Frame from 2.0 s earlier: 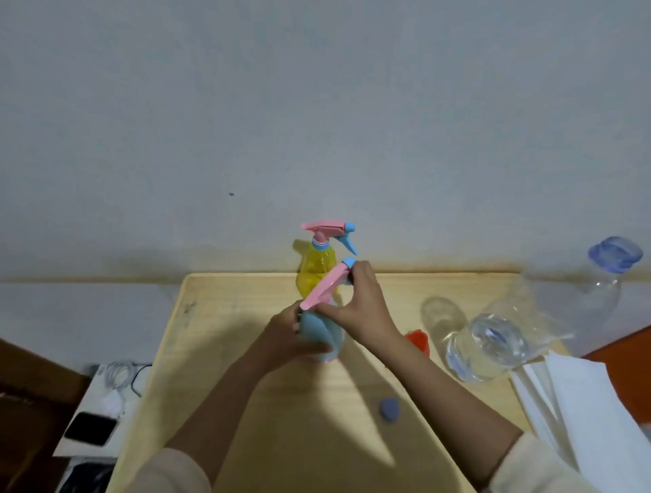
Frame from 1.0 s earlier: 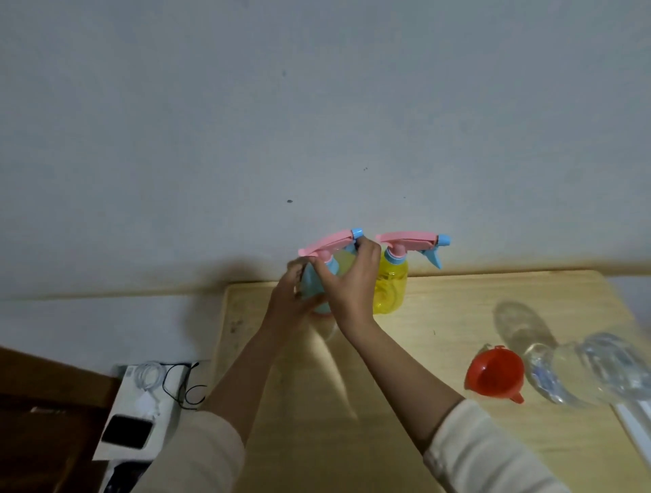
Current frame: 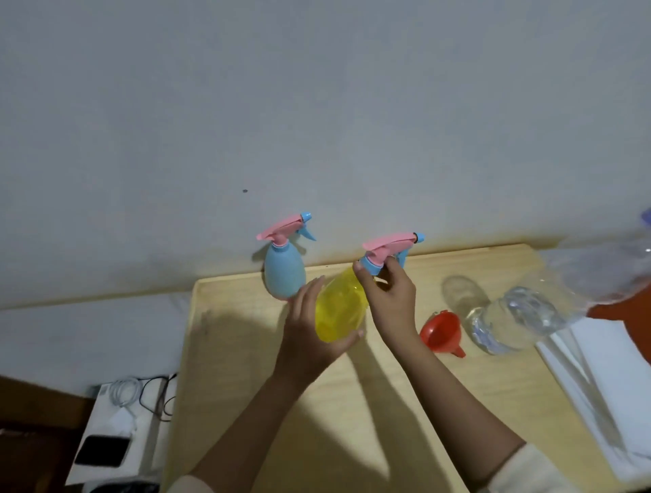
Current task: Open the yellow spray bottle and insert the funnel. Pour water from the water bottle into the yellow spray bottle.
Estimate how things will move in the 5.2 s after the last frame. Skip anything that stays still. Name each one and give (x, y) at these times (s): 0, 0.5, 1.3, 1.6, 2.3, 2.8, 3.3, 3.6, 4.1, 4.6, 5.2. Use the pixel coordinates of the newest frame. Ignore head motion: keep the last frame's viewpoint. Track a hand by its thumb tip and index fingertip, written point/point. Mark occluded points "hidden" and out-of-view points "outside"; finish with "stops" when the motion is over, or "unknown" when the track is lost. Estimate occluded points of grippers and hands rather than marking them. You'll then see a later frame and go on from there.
yellow spray bottle: (342, 304) (425, 378) (445, 364) (425, 365) (318, 376) (332, 372) (333, 383) (335, 386) (334, 383) (341, 379) (341, 379)
pink and blue spray nozzle with tube: (389, 246) (469, 277) (494, 257) (474, 253) (398, 317) (373, 365) (374, 372) stops
red funnel: (442, 333) (442, 333) (442, 333) (442, 333) (442, 333) (442, 333) (434, 330) (421, 319) (345, 344) (348, 352) (348, 352)
clear plastic water bottle: (559, 290) (559, 290) (559, 290) (559, 290) (559, 290) (559, 290) (559, 290) (559, 290) (559, 290) (559, 290) (577, 275)
left hand: (357, 327)/(324, 281) (439, 407)/(415, 317) (471, 393)/(425, 306) (452, 395)/(404, 310) (343, 393)/(298, 341) (355, 401)/(313, 346) (353, 401)/(316, 352) (347, 400)/(317, 353) (346, 388)/(318, 356) (355, 413)/(307, 384) (650, 288)/(574, 227)
right hand: (355, 262)/(359, 263) (460, 300)/(430, 290) (475, 288)/(468, 278) (455, 273)/(441, 272) (387, 340)/(391, 349) (366, 384)/(380, 392) (414, 352)/(448, 314) (404, 341)/(440, 296) (332, 386)/(356, 311) (373, 384)/(405, 308) (527, 324)/(551, 276)

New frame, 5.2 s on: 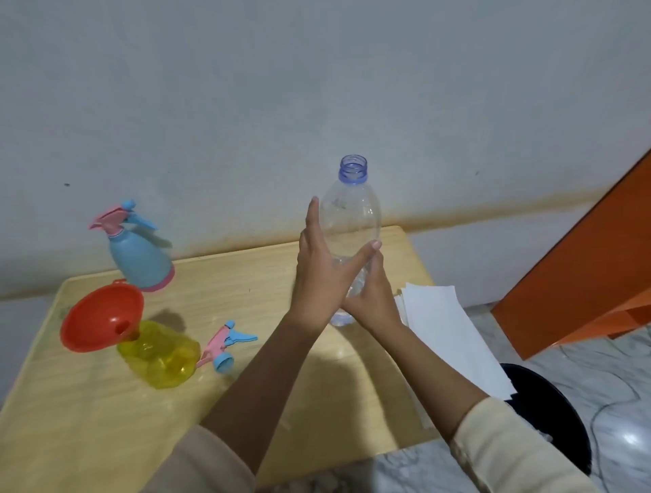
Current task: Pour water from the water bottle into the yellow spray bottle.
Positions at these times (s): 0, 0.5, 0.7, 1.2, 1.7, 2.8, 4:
clear plastic water bottle: (349, 239) (261, 262) (254, 298) (269, 331) (272, 329) (272, 318) (283, 309)
left hand: (377, 241)/(318, 192) (240, 252)/(184, 230) (217, 283)/(174, 272) (199, 328)/(164, 324) (181, 331)/(152, 326) (175, 332)/(153, 328) (241, 290)/(187, 271)
right hand: (320, 290)/(359, 246) (285, 318)/(292, 239) (284, 347)/(275, 261) (295, 373)/(265, 288) (293, 367)/(250, 284) (292, 349)/(240, 276) (309, 362)/(304, 272)

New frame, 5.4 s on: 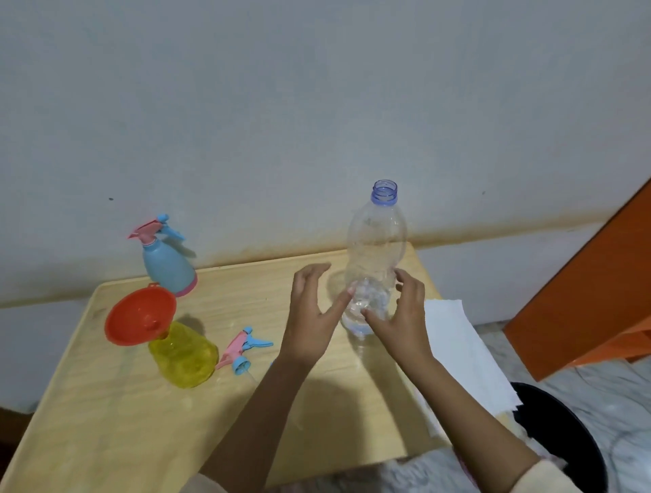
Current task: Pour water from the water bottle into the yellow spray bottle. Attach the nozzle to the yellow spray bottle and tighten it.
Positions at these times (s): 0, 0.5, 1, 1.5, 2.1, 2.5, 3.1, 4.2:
pink and blue spray nozzle with tube: (238, 348) (238, 348) (238, 348) (238, 348) (238, 348) (238, 348) (238, 347) (140, 241)
red funnel: (141, 316) (141, 316) (134, 309) (129, 317) (234, 291) (287, 317) (247, 343) (247, 343)
left hand: (350, 287)/(335, 263) (165, 369)/(138, 357) (175, 356)/(161, 329) (176, 357)/(165, 331) (173, 358)/(168, 329) (175, 360)/(160, 330) (171, 359)/(160, 330) (177, 358)/(165, 329)
right hand: (363, 310)/(392, 269) (158, 348)/(205, 291) (99, 339)/(163, 274) (104, 349)/(162, 281) (220, 317)/(265, 265) (277, 336)/(311, 290) (228, 363)/(246, 353) (114, 267)/(122, 253)

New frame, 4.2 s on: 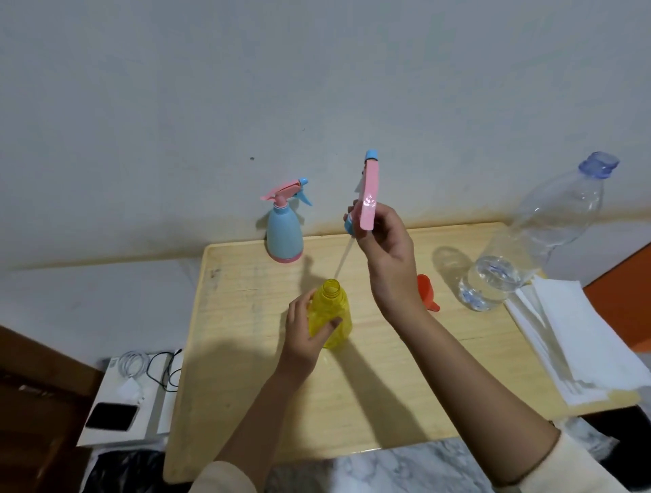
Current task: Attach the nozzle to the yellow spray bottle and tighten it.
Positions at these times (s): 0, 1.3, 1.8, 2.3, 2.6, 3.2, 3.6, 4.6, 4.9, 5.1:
yellow spray bottle: (331, 315) (346, 302) (362, 278) (373, 281) (377, 282) (375, 277) (375, 275) (366, 273) (361, 270) (356, 271)
pink and blue spray nozzle with tube: (367, 197) (360, 218) (399, 174) (400, 168) (425, 158) (413, 160) (421, 167) (390, 172) (381, 151) (388, 163)
left hand: (337, 318)/(316, 290) (361, 322)/(331, 257) (386, 296)/(347, 218) (398, 298)/(355, 215) (405, 300)/(360, 213) (403, 296)/(357, 209) (399, 294)/(357, 210) (391, 290)/(350, 207) (382, 287)/(344, 209) (379, 286)/(340, 209)
right hand: (353, 221)/(351, 209) (355, 243)/(346, 236) (384, 188)/(367, 190) (376, 195)/(377, 172) (397, 182)/(381, 177) (379, 192)/(386, 183) (394, 184)/(385, 187) (380, 191)/(381, 176) (365, 187)/(369, 181) (370, 185)/(360, 178)

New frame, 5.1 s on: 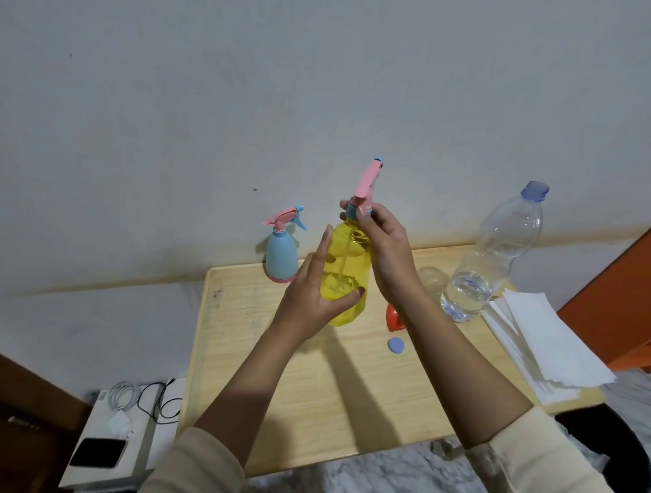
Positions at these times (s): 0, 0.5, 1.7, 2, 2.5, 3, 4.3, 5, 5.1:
yellow spray bottle: (346, 274) (348, 292) (367, 481) outside outside outside (335, 260) (325, 248) (326, 248)
pink and blue spray nozzle with tube: (366, 187) (367, 205) (359, 383) (322, 415) (293, 419) (281, 415) (341, 216) (333, 205) (333, 206)
left hand: (365, 288)/(332, 224) (369, 324)/(332, 251) (306, 486)/(277, 450) (269, 478)/(249, 483) (247, 470)/(228, 487) (234, 461)/(214, 475) (349, 256)/(337, 235) (334, 247)/(325, 227) (335, 247)/(323, 228)
right hand: (355, 205)/(347, 201) (356, 227)/(347, 224) (340, 389)/(342, 388) (312, 422)/(315, 433) (283, 434)/(279, 436) (272, 432)/(274, 424) (333, 232)/(346, 214) (325, 214)/(345, 202) (326, 214)/(345, 203)

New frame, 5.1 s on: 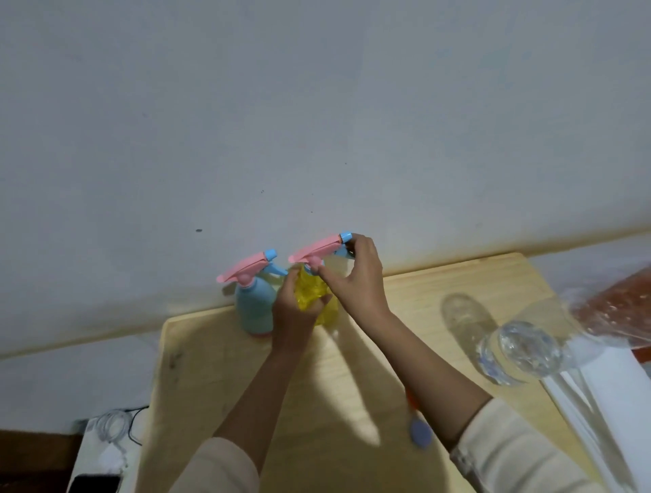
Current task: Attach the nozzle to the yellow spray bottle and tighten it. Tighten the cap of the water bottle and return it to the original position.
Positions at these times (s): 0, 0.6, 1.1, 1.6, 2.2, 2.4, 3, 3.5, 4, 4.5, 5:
yellow spray bottle: (315, 295) (333, 292) stops
pink and blue spray nozzle with tube: (319, 251) (340, 249) (345, 250) stops
red funnel: (411, 399) (411, 399) (411, 399) (411, 399) (411, 399) (411, 399) (411, 399) (411, 399) (411, 399) (411, 399) (439, 356)
clear plastic water bottle: (572, 332) (572, 332) (572, 332) (599, 312) (571, 322) (573, 321) (567, 323) (570, 324) (569, 322) (584, 320) (549, 296)
blue bottle cap: (420, 433) (420, 433) (430, 438) (441, 444) outside outside outside outside outside outside (602, 213)
left hand: (328, 295)/(310, 269) (345, 293)/(323, 264) (434, 321)/(428, 291) outside/(596, 248) (633, 329)/(583, 248) (631, 328)/(583, 247) (626, 334)/(582, 254) (636, 337)/(584, 252) (632, 334)/(582, 252) (566, 369)/(517, 276) (445, 375)/(436, 341)
right hand: (310, 260)/(338, 236) (341, 258)/(361, 244) (418, 402)/(428, 393) (431, 435)/(436, 425) outside outside outside outside outside (609, 298)/outside (538, 310)/(595, 275)

